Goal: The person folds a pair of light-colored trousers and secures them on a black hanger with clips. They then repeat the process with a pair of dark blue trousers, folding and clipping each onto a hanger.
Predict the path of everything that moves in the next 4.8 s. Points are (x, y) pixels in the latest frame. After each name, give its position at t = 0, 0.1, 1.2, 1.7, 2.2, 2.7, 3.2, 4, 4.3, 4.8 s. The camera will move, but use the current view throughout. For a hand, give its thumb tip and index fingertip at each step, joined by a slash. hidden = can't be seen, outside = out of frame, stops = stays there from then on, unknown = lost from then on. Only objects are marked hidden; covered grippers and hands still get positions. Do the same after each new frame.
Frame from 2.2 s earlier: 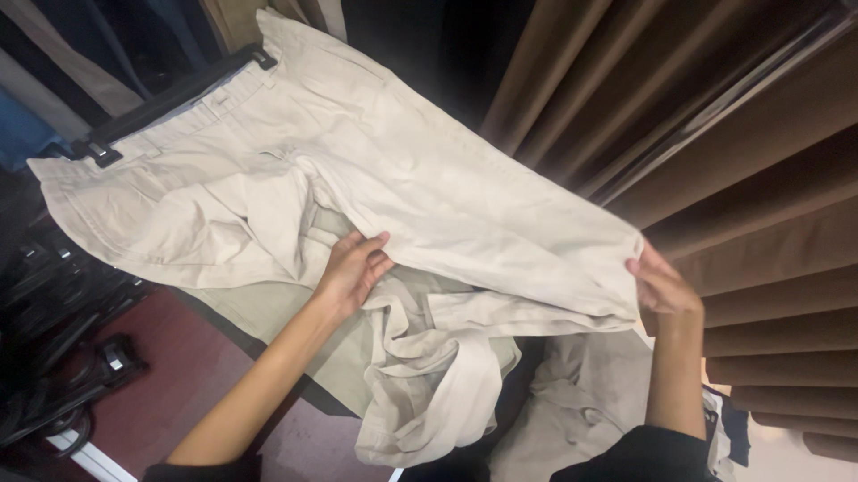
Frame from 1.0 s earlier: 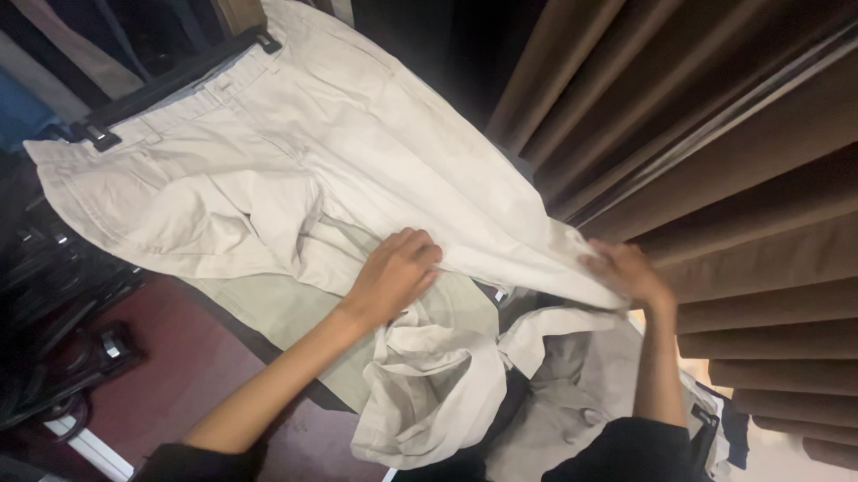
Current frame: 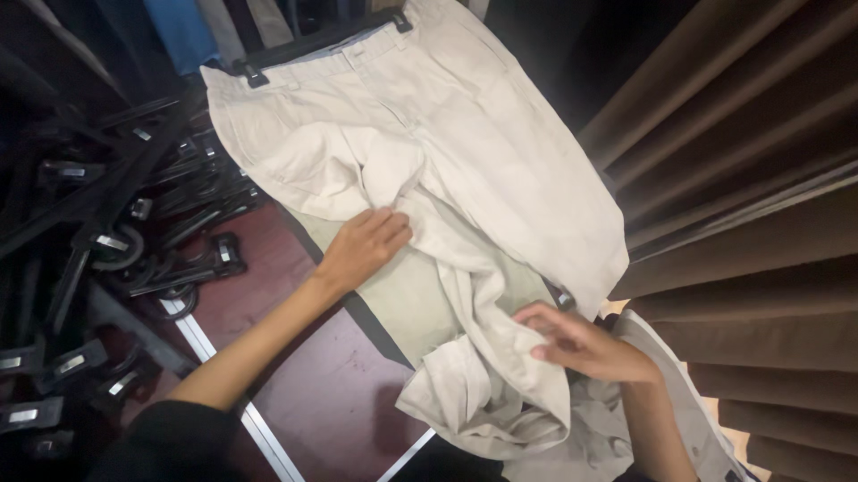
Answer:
cream trousers on a clip hanger: (429, 187) (428, 189) (413, 200) (402, 207) (415, 197) (422, 200) (426, 198) (438, 191) (438, 192) (403, 202)
left hand: (394, 242)/(406, 230) (394, 227)/(404, 219) (385, 272)/(389, 260) (359, 345)/(359, 338) (422, 235)/(438, 230) (415, 182)/(442, 170) (439, 340)/(437, 340) (468, 347)/(474, 341) (445, 381)/(451, 350) (353, 229)/(348, 208)
right hand: (531, 354)/(513, 322) (560, 338)/(543, 304) (542, 268)/(543, 259) (529, 334)/(543, 335) (515, 321)/(520, 307) (562, 306)/(570, 301) (572, 331)/(578, 326) (614, 329)/(611, 308) (571, 342)/(578, 344) (486, 237)/(492, 233)

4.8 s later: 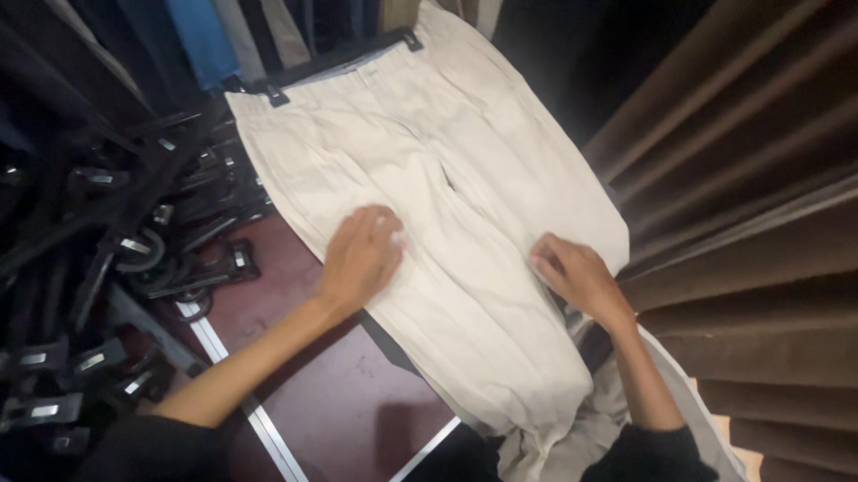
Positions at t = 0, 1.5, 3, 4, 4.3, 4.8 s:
cream trousers on a clip hanger: (449, 221) (417, 204) outside stops
left hand: (400, 248)/(396, 227) (257, 145)/(246, 107) outside unknown
right hand: (533, 260)/(539, 256) (420, 64)/(413, 53) (112, 416)/(70, 386) outside outside outside

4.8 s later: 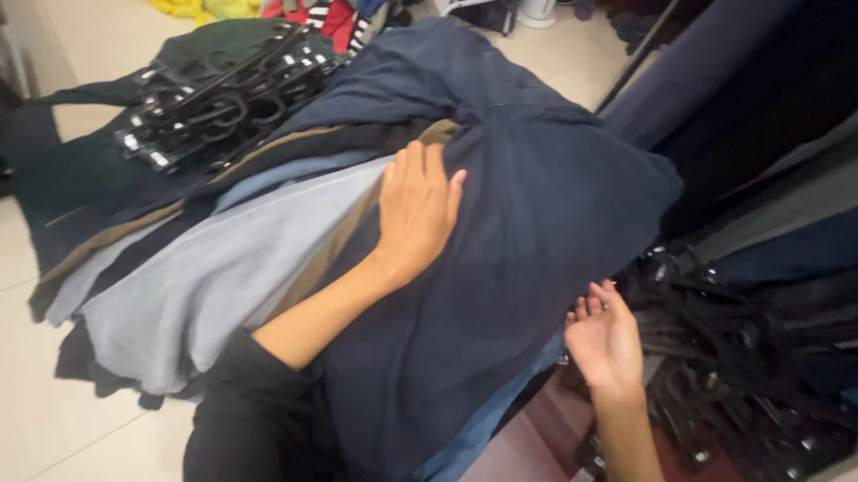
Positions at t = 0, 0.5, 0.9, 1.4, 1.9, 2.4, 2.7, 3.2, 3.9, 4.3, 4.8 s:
dark blue trousers: (509, 214) (509, 214) (509, 214) (504, 214) (513, 230) (517, 237) (512, 238) (505, 245) (473, 254) (468, 257) (444, 228)
left hand: (463, 175)/(439, 149) (450, 171)/(437, 165) (444, 170)/(445, 155) (449, 173)/(461, 154) (484, 210)/(487, 196) (462, 178)/(448, 166) (442, 162)/(440, 118) (462, 147)/(466, 137) (435, 223)/(450, 177) (367, 172)/(377, 144) (460, 254)/(467, 241)
right hand: (598, 288)/(606, 282) (596, 286)/(603, 285) (603, 275)/(596, 280) (594, 280)/(582, 263) (623, 306)/(605, 280) (618, 321)/(611, 305) (606, 324)/(642, 300) (587, 340)/(615, 305) (586, 343)/(626, 299) (570, 361)/(599, 314) (579, 334)/(582, 325)

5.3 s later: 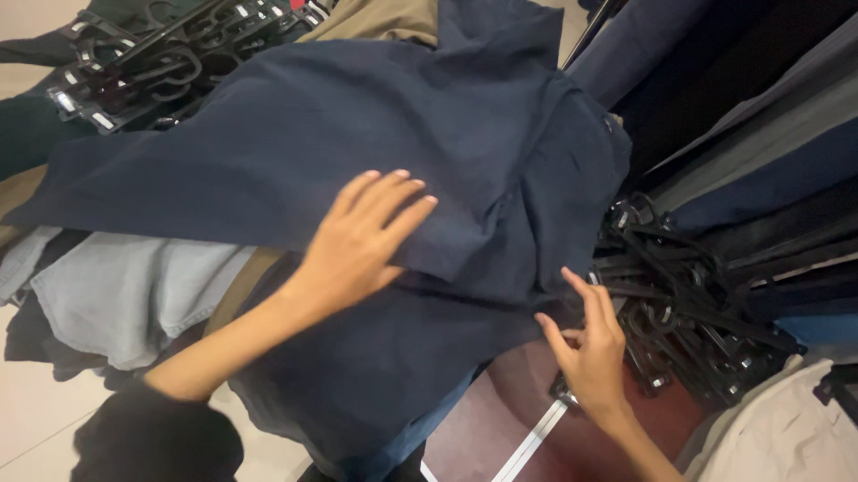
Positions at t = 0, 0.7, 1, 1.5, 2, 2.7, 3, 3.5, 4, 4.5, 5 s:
dark blue trousers: (436, 221) (426, 230) (436, 222) (431, 224) (432, 233) (444, 247) (457, 246) (485, 268) (488, 308) (494, 326) (508, 342)
left hand: (396, 265)/(427, 202) (391, 247)/(394, 239) (455, 274)/(462, 261) (440, 281)/(464, 255) (402, 279)/(404, 280) (548, 319)/(551, 310) (549, 303)/(558, 293) (539, 198)/(541, 116) (522, 259)/(499, 210) (527, 297)/(502, 215) (578, 295)/(584, 211)
right hand: (544, 315)/(562, 275) (590, 323)/(593, 313) (667, 304)/(668, 299) (619, 314)/(614, 297) (575, 328)/(584, 285) (615, 328)/(616, 303) (613, 327)/(627, 292) (572, 319)/(631, 268) (595, 292)/(602, 277) (591, 344)/(613, 317) (661, 288)/(659, 258)

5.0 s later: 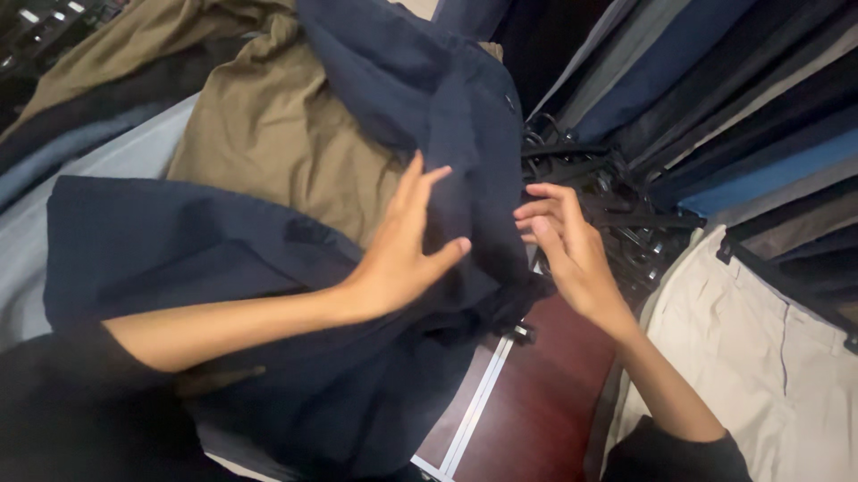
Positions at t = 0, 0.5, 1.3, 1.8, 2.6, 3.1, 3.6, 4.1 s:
dark blue trousers: (409, 315) (403, 287) (468, 286) (536, 331) (530, 348) (527, 339) (562, 349) (591, 357)
left hand: (464, 247)/(443, 163) (499, 317)/(492, 239) (482, 237)/(466, 198) (535, 324)/(514, 296) (529, 283)/(516, 226) (526, 285)/(525, 267) (549, 258)/(554, 254) (508, 218)/(511, 220)
right hand: (535, 216)/(531, 187) (482, 193)/(510, 151) (593, 223)/(590, 198) (717, 327)/(687, 305) (684, 331)/(721, 289) (603, 351)/(644, 294) (742, 371)/(758, 357) (850, 462)/outside

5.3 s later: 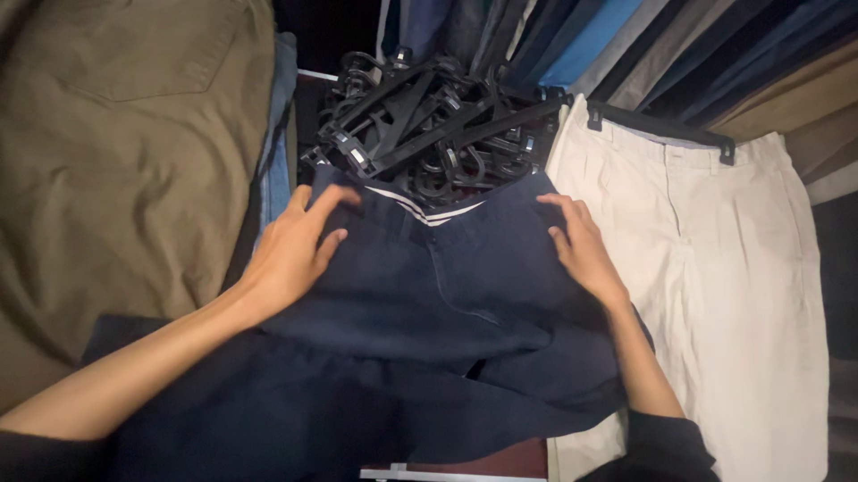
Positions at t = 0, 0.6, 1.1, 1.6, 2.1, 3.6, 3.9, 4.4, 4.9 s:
dark blue trousers: (429, 335) (447, 326) (433, 340) (423, 333) (418, 335) (433, 347) (437, 345) (440, 340) (435, 332)
black clip hanger: (489, 129) (489, 129) (489, 129) (449, 103) (428, 95) (447, 204) (444, 201) (454, 205) (445, 195)
left hand: (342, 234)/(350, 196) (334, 232)/(351, 200) (342, 251)/(351, 211) (348, 255)/(350, 210) (352, 252)/(351, 208) (354, 214)/(365, 203) (381, 217)/(368, 208) (384, 222)/(372, 210) (366, 207)/(376, 205)
right hand: (552, 230)/(543, 198) (631, 230)/(624, 208) (579, 227)/(581, 209) (497, 127)/(481, 98) (477, 110)/(454, 89) (469, 217)/(460, 187) (460, 222)/(456, 190) (405, 206)/(396, 181) (407, 205)/(405, 187)

